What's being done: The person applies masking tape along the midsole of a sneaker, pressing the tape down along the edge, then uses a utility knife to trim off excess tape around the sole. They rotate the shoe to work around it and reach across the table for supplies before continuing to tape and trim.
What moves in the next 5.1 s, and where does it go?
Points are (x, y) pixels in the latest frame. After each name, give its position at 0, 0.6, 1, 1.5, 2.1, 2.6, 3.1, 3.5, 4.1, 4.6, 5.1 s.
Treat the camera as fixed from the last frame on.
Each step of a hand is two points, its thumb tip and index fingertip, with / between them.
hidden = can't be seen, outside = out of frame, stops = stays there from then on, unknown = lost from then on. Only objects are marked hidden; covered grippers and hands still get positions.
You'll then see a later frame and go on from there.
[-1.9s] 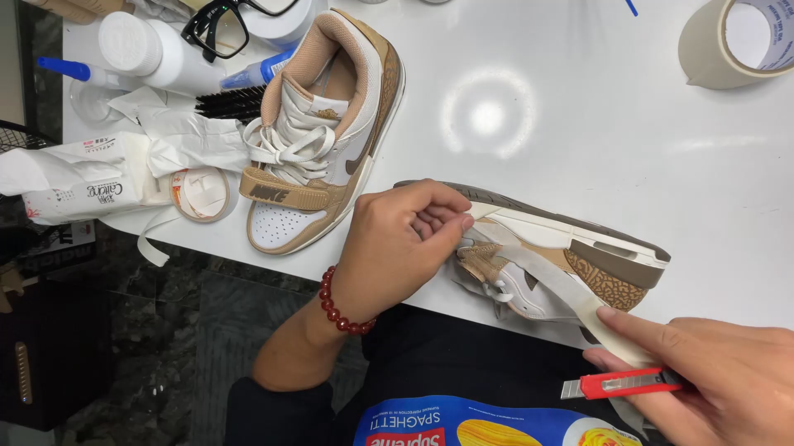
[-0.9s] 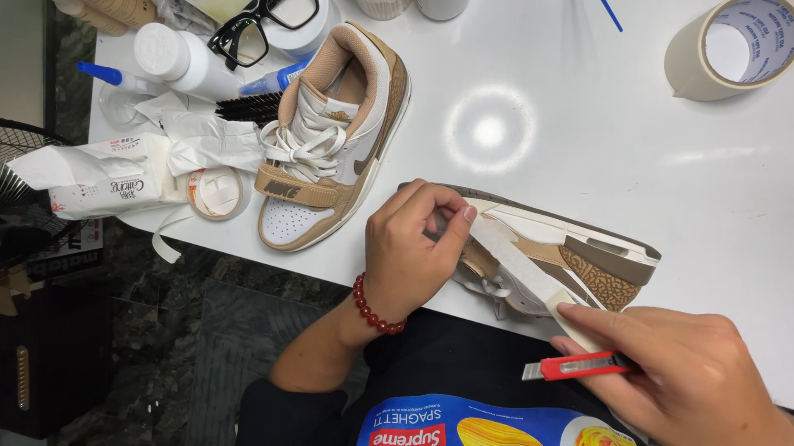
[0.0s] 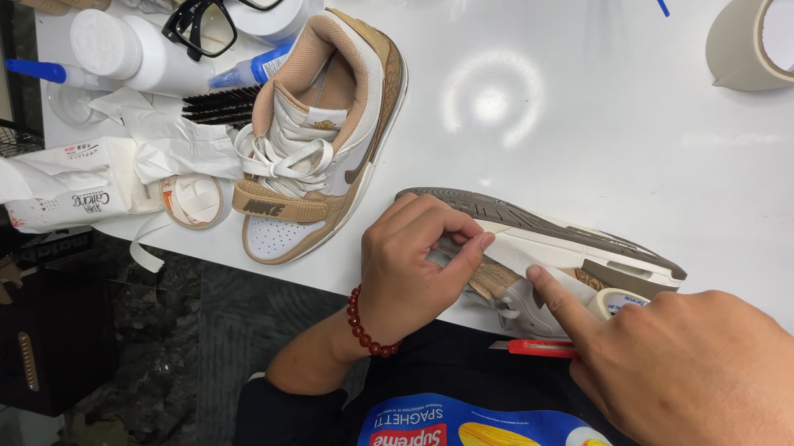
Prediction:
white and tan sneaker with masking tape: (541, 260) (541, 247) (542, 246) stops
narrow masking tape roll: (623, 317) (615, 326) (615, 326) (616, 329) (619, 332) (618, 332) (614, 331) (613, 334) stops
red utility knife: (546, 349) (537, 367) (537, 367) (537, 372) (536, 376) (535, 377) (531, 378) (529, 386) (529, 396) (535, 394) (538, 395)
left hand: (485, 234)/(471, 237) (484, 233)/(473, 234) (486, 234)/(473, 233) (488, 234)/(473, 234) (487, 233)/(469, 236) (486, 235)/(471, 235) (500, 244)/(471, 235) (500, 250)/(470, 235) (494, 245)/(468, 233) (488, 233)/(470, 237) (488, 236)/(471, 237)
right hand: (585, 360)/(549, 269) (589, 377)/(544, 284) (585, 382)/(544, 287) (590, 385)/(547, 290) (594, 384)/(546, 297) (591, 385)/(542, 296) (585, 391)/(538, 290) (585, 394)/(536, 293) (586, 399)/(542, 294) (571, 407)/(546, 290) (566, 410)/(544, 290)

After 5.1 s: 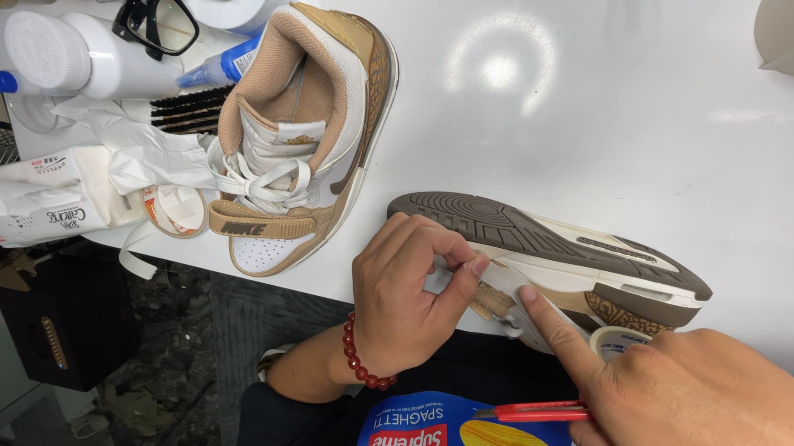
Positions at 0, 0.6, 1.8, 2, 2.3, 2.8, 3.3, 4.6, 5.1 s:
narrow masking tape roll: (623, 354) (628, 351) (652, 353) (652, 353) (651, 353) (648, 352) (643, 351) (668, 360) (666, 357)
red utility knife: (540, 411) (544, 404) (540, 397) (540, 397) (540, 397) (537, 396) (532, 390) (535, 392) (533, 385)
left hand: (483, 257)/(464, 260) (481, 253)/(463, 260) (497, 274)/(459, 260) (498, 270)/(460, 260) (492, 258)/(461, 262) (489, 254)/(461, 256) stops
right hand: (570, 428)/(548, 298) (585, 415)/(552, 295) (613, 383)/(555, 310) (617, 383)/(557, 308) (612, 385)/(558, 307) (614, 383)/(551, 306) (619, 386)/(549, 303) (628, 380)/(561, 310) (617, 382)/(561, 305)

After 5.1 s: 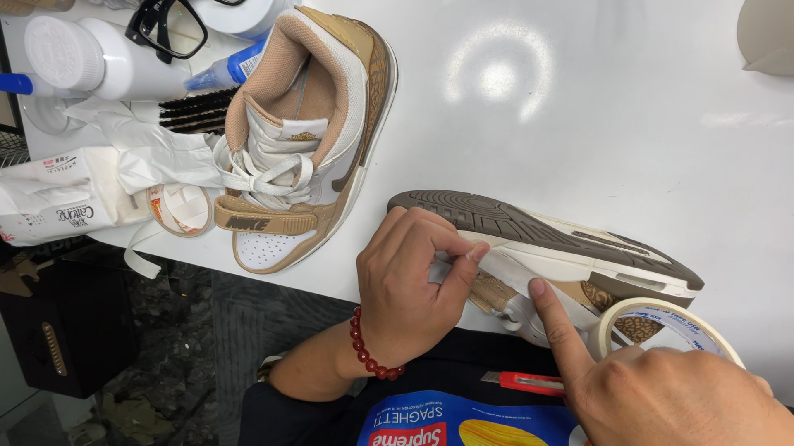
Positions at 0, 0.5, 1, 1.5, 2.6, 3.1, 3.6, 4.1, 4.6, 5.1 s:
narrow masking tape roll: (665, 354) (664, 353) (661, 354) (655, 352) (656, 346) (655, 345) (659, 344) (655, 341) (651, 340) (649, 338)
red utility knife: (533, 383) (531, 383) (527, 386) (523, 380) (533, 375) (536, 377) (536, 373) (538, 367) (537, 366) (532, 360)
left hand: (486, 247)/(462, 250) (505, 263)/(461, 245) (495, 253)/(461, 242) (490, 250)/(459, 236) (488, 273)/(502, 261) (471, 270)/(481, 252) (470, 267)/(491, 247) (476, 272)/(470, 253) (477, 275)/(464, 249) (488, 253)/(445, 200)
right hand: (617, 379)/(561, 304) (609, 374)/(558, 300) (612, 382)/(558, 303) (617, 382)/(555, 294) (576, 382)/(553, 291) (586, 379)/(559, 284) (575, 382)/(563, 287) (576, 387)/(561, 280) (578, 389)/(562, 281) (574, 374)/(555, 274)

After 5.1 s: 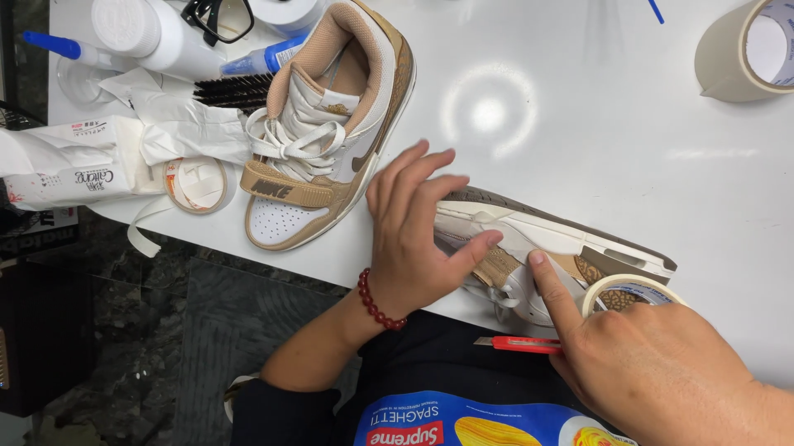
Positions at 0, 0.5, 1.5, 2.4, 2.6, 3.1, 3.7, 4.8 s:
narrow masking tape roll: (634, 321) (634, 318) (652, 289) (651, 288) (647, 291) (635, 307) (628, 324) (625, 327)
red utility knife: (527, 344) (529, 346) (550, 321) (553, 320) (552, 323) (581, 344) (592, 263) (566, 265)
left hand: (496, 231)/(462, 176) (484, 226)/(492, 185) (540, 214)/(509, 177) (536, 216)/(526, 182) (533, 219)/(528, 182) (562, 306)/(568, 285) (587, 316)/(588, 286) (581, 334)/(596, 319)
right hand: (566, 357)/(550, 265) (569, 351)/(549, 270) (573, 331)/(564, 241) (573, 333)/(565, 249) (572, 340)/(560, 253) (599, 363)/(588, 294) (623, 284)/(602, 236) (642, 288)/(590, 240)

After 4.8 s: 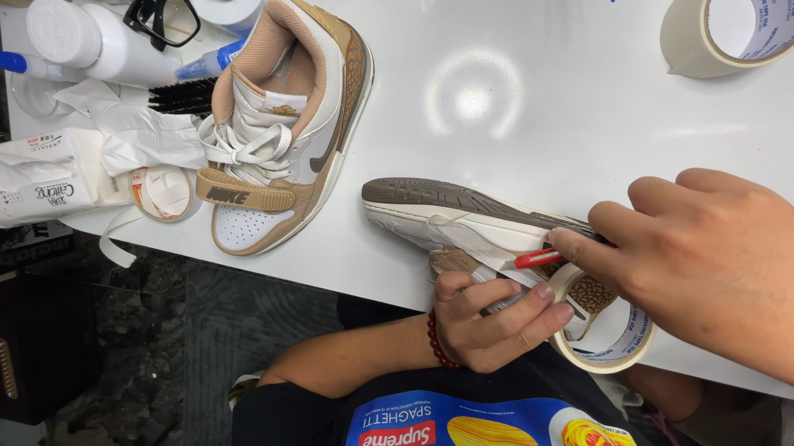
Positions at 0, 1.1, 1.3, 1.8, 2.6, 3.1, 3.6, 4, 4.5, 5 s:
narrow masking tape roll: (599, 317) (601, 327) (599, 329) (597, 334) (592, 353) (597, 370) (574, 372) (585, 389) (761, 203) (779, 207)
red utility knife: (543, 256) (550, 249) (552, 248) (559, 245) (563, 244) (587, 237) (690, 304) (709, 383) (777, 242) (686, 207)
left hand: (557, 326)/(570, 310) (550, 329)/(568, 321) (549, 331)/(568, 321) (554, 336)/(566, 328) (541, 344)/(559, 339) (555, 363)/(572, 368) (556, 373)/(593, 389) (565, 389)/(585, 390) (510, 260)/(505, 254) (470, 255)/(470, 222)
right hand: (619, 275)/(566, 229) (612, 267)/(549, 228) (609, 264)/(556, 229) (611, 260)/(564, 225) (621, 260)/(560, 225) (640, 254)/(603, 220) (633, 308)/(649, 309) (596, 402)/(649, 392) (711, 217)/(751, 204) (694, 220)/(732, 206)

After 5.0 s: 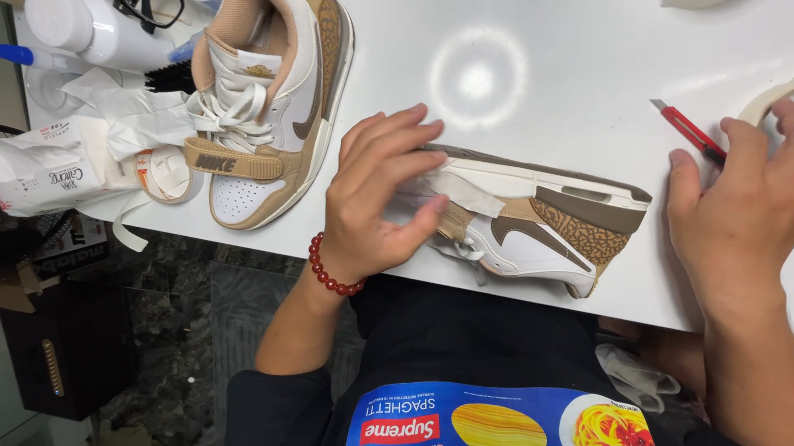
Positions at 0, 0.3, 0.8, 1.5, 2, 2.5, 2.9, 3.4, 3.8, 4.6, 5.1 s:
white and tan sneaker with masking tape: (511, 217) (500, 213) (515, 222) (506, 223) (508, 214) (505, 215) (505, 213) (511, 215) (497, 215) (465, 249) (472, 250)
narrow masking tape roll: (777, 130) (762, 147) stops
left hand: (444, 195)/(438, 156) (413, 185)/(400, 131) (422, 183)/(415, 153) (459, 202)/(456, 182) (484, 208)/(495, 173) (487, 231)/(497, 179) (436, 206)/(398, 144) (410, 182)/(403, 142) (397, 162)/(389, 104) (488, 96)/(490, 66) (478, 124)/(474, 95)
right hand: (690, 159)/(727, 137) (539, 179)/(542, 132) (457, 211)/(441, 150) (518, 203)/(480, 152) (526, 177)/(489, 143) (526, 178)/(489, 142) (523, 187)/(485, 145) (514, 205)/(480, 156) (512, 221)/(488, 167) (510, 171)/(531, 135) (495, 186)/(529, 137)

